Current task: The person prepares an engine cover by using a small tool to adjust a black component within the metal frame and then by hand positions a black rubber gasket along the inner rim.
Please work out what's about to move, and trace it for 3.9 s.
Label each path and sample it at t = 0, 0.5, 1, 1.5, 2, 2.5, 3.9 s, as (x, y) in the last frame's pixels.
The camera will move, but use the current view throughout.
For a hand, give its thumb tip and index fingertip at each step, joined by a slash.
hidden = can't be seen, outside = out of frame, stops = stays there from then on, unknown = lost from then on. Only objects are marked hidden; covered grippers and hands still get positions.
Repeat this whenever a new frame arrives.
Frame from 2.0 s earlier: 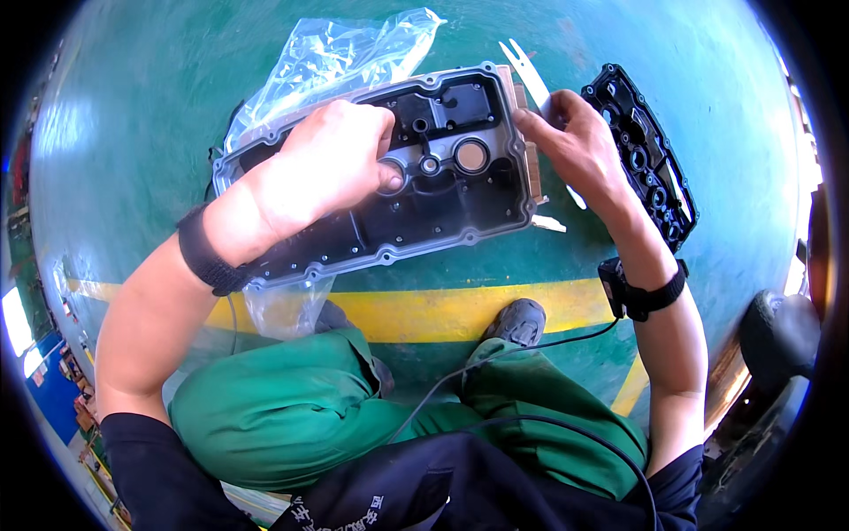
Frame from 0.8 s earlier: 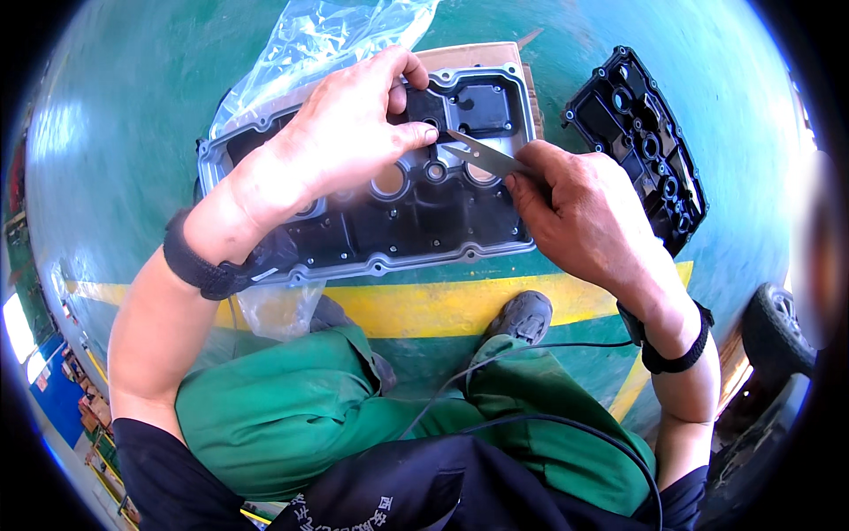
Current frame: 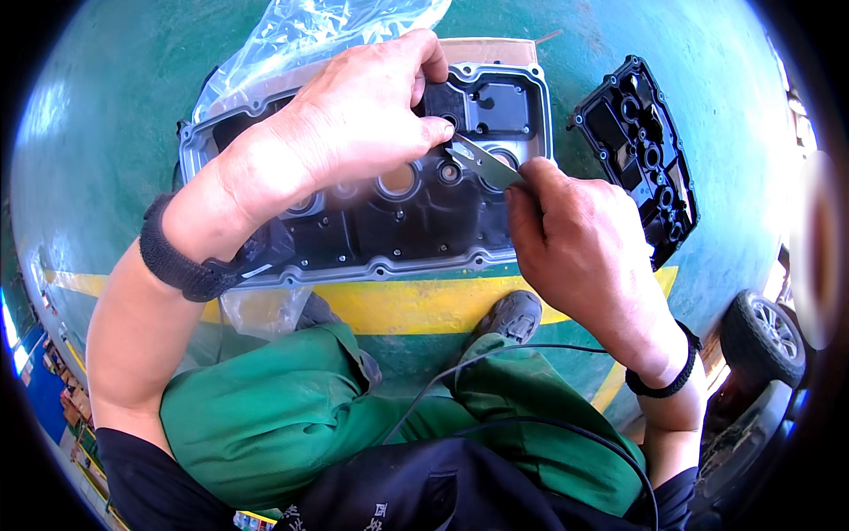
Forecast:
flat forked metal pry tool: (525, 187) (533, 191) (529, 195) (527, 192) (504, 220) (501, 221) (510, 214)
left hand: (431, 122)/(428, 78) (441, 129)/(426, 76) (442, 134)/(433, 75) (436, 131)/(432, 74) (429, 137)/(424, 78) (421, 141)/(418, 84) (417, 152)/(404, 96)
right hand: (522, 192)/(543, 209) (529, 196)/(551, 214) (526, 194)/(546, 214) (521, 202)/(535, 213) (504, 233)/(510, 245) (489, 233)/(505, 236) (497, 201)/(508, 243)

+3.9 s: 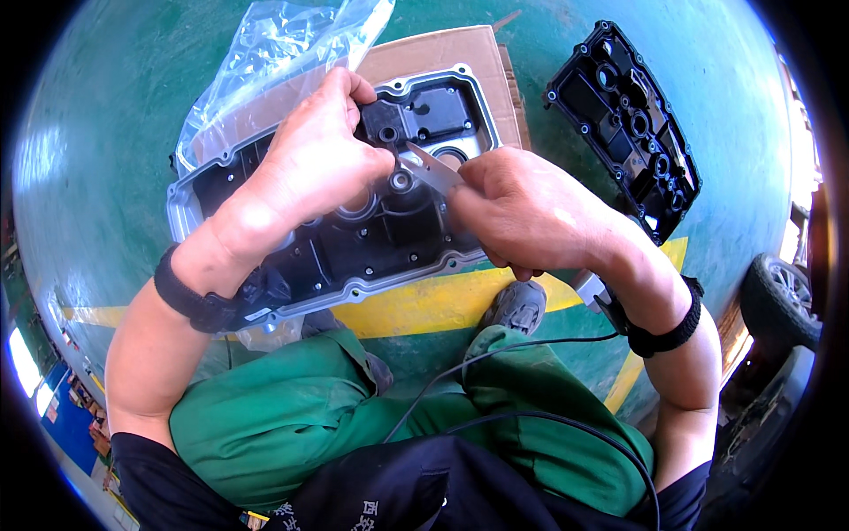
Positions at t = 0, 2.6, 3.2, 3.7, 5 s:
silver-rimmed engine valve cover: (340, 202) (341, 210) (343, 217) stops
flat forked metal pry tool: (478, 206) (531, 135) (519, 131) (518, 157) (509, 157)
left hand: (382, 155)/(364, 102) (375, 145)/(365, 110) (377, 148)/(340, 99) (396, 175)/(370, 94) (383, 194)/(378, 74)
right hand: (459, 194)/(481, 235) (498, 142)/(517, 124) (482, 134)/(479, 100) (461, 173)/(488, 123) (450, 183)/(510, 123)

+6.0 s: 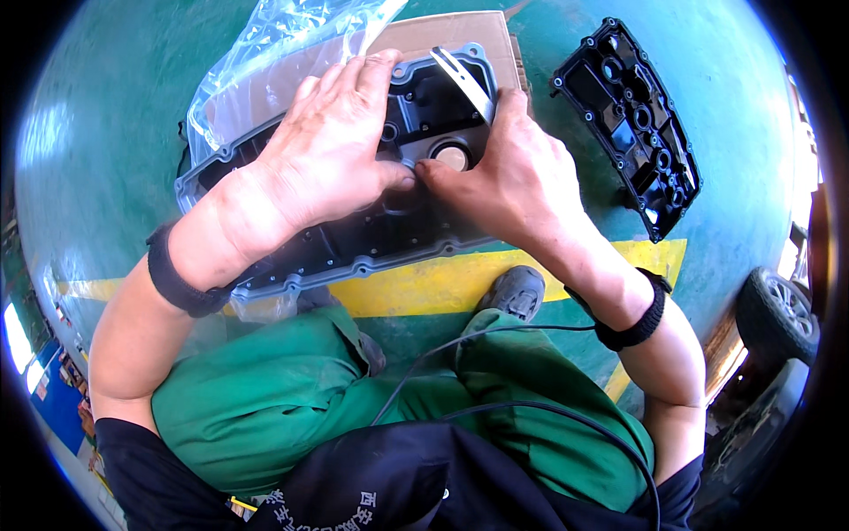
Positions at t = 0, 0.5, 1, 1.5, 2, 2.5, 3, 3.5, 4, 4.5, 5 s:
silver-rimmed engine valve cover: (352, 183) (349, 182) (348, 184) (347, 187) (347, 186) (360, 167) (378, 138) (380, 139) (374, 146) stops
flat forked metal pry tool: (499, 125) (496, 126) (497, 126) (496, 125) (509, 126) (537, 86) (557, 89) (597, 79) (546, 139) (557, 119) (557, 130)
left hand: (390, 166)/(393, 50) (385, 163)/(394, 51) (386, 151)/(389, 52) (381, 152)/(399, 52) (393, 143)/(399, 58) (410, 123)/(417, 22) (421, 110)/(441, 81) (422, 124)/(433, 111) stops
right hand: (441, 158)/(499, 122) (438, 159)/(499, 120) (440, 163)/(501, 122) (436, 159)/(499, 120) (455, 159)/(491, 121) (473, 120)/(490, 96) (491, 108)/(511, 89) (533, 87)/(568, 65) (515, 143)/(542, 140) (534, 135)/(531, 122) (524, 146)/(520, 136)

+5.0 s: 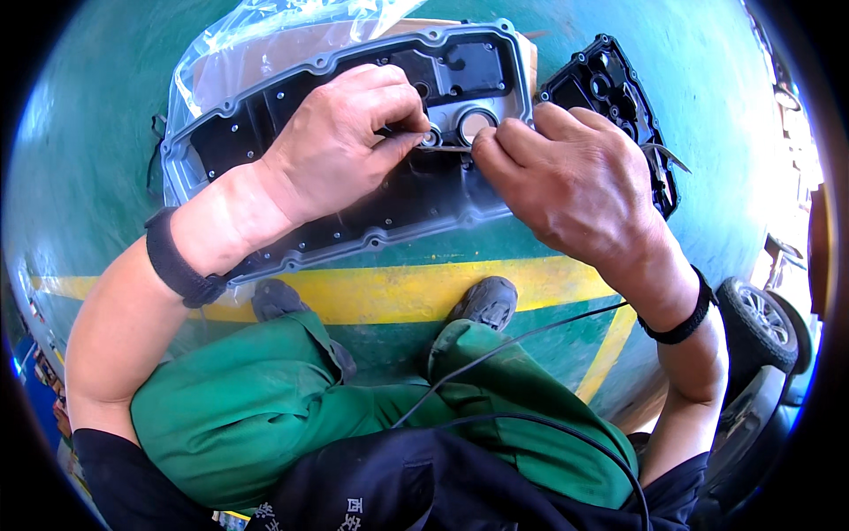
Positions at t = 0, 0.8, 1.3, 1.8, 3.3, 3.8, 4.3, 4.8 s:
flat forked metal pry tool: (547, 149) (557, 140) (556, 145) (554, 148) (542, 129) (540, 127) (522, 107) (524, 111)
left hand: (406, 135)/(414, 124) (405, 131)/(411, 118) (407, 127)/(414, 119) (405, 125)/(417, 113) (420, 136)/(411, 121) (421, 137)/(422, 119) (415, 122)/(415, 2) (424, 146)/(394, 20)
right hand: (511, 163)/(509, 153) (516, 148)/(503, 135) (510, 156)/(495, 135) (506, 149)/(501, 137) (517, 113)/(542, 102) (472, 144)/(504, 118) (452, 129)/(504, 100) (456, 135)/(505, 101)

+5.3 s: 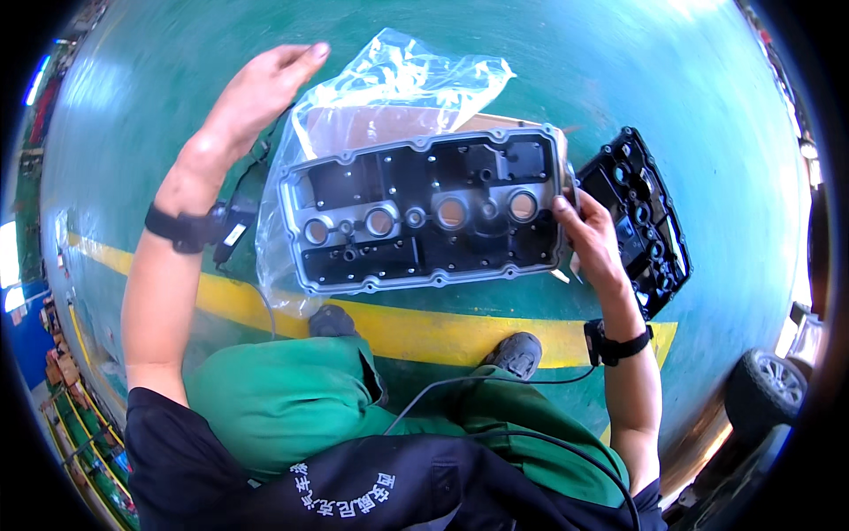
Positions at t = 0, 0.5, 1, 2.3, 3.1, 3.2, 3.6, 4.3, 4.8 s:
flat forked metal pry tool: (576, 207) (592, 205) (475, 283) (487, 279) (479, 274) (478, 272) (477, 272) (481, 270) (471, 271)
left hand: (330, 51)/(317, 53) (281, 229)/(297, 229) (358, 260)/(336, 205) (414, 265)/(435, 226) (429, 227)/(438, 199) (430, 224)/(436, 201) (428, 222)/(431, 206) (444, 225)/(442, 198) (446, 226)/(449, 196)
right hand: (553, 202)/(549, 200) (584, 185)/(576, 201) (465, 274)/(436, 236) (495, 273)/(466, 232) (473, 274)/(458, 228) (472, 273)/(457, 227) (464, 272)/(455, 229) (474, 271)/(477, 210) (465, 266)/(466, 230)

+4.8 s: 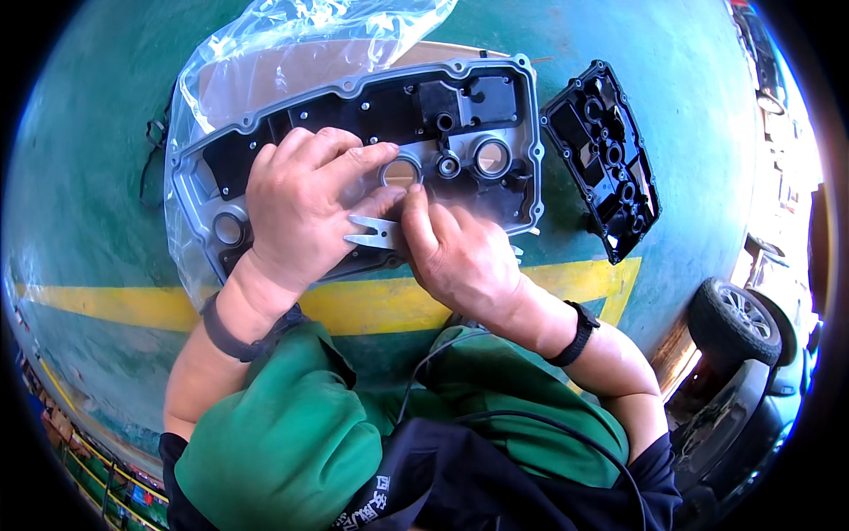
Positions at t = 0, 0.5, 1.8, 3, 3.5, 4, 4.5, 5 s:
flat forked metal pry tool: (427, 240) (557, 145) (496, 149) (487, 178) (475, 183) (476, 184) (473, 185) (516, 174)
left hand: (389, 190)/(390, 151) (389, 197)/(431, 170) (380, 206)/(434, 177) (390, 209)/(425, 182) (391, 209)/(419, 182) (391, 210)/(414, 184) (394, 208)/(411, 186) (390, 209)/(420, 182)
right hand: (419, 234)/(414, 189) (507, 168)/(542, 150) (472, 168)/(487, 128) (465, 180)/(455, 145) (462, 186)/(451, 145) (463, 185)/(455, 139) (460, 189)/(451, 134) (493, 163)/(491, 128)

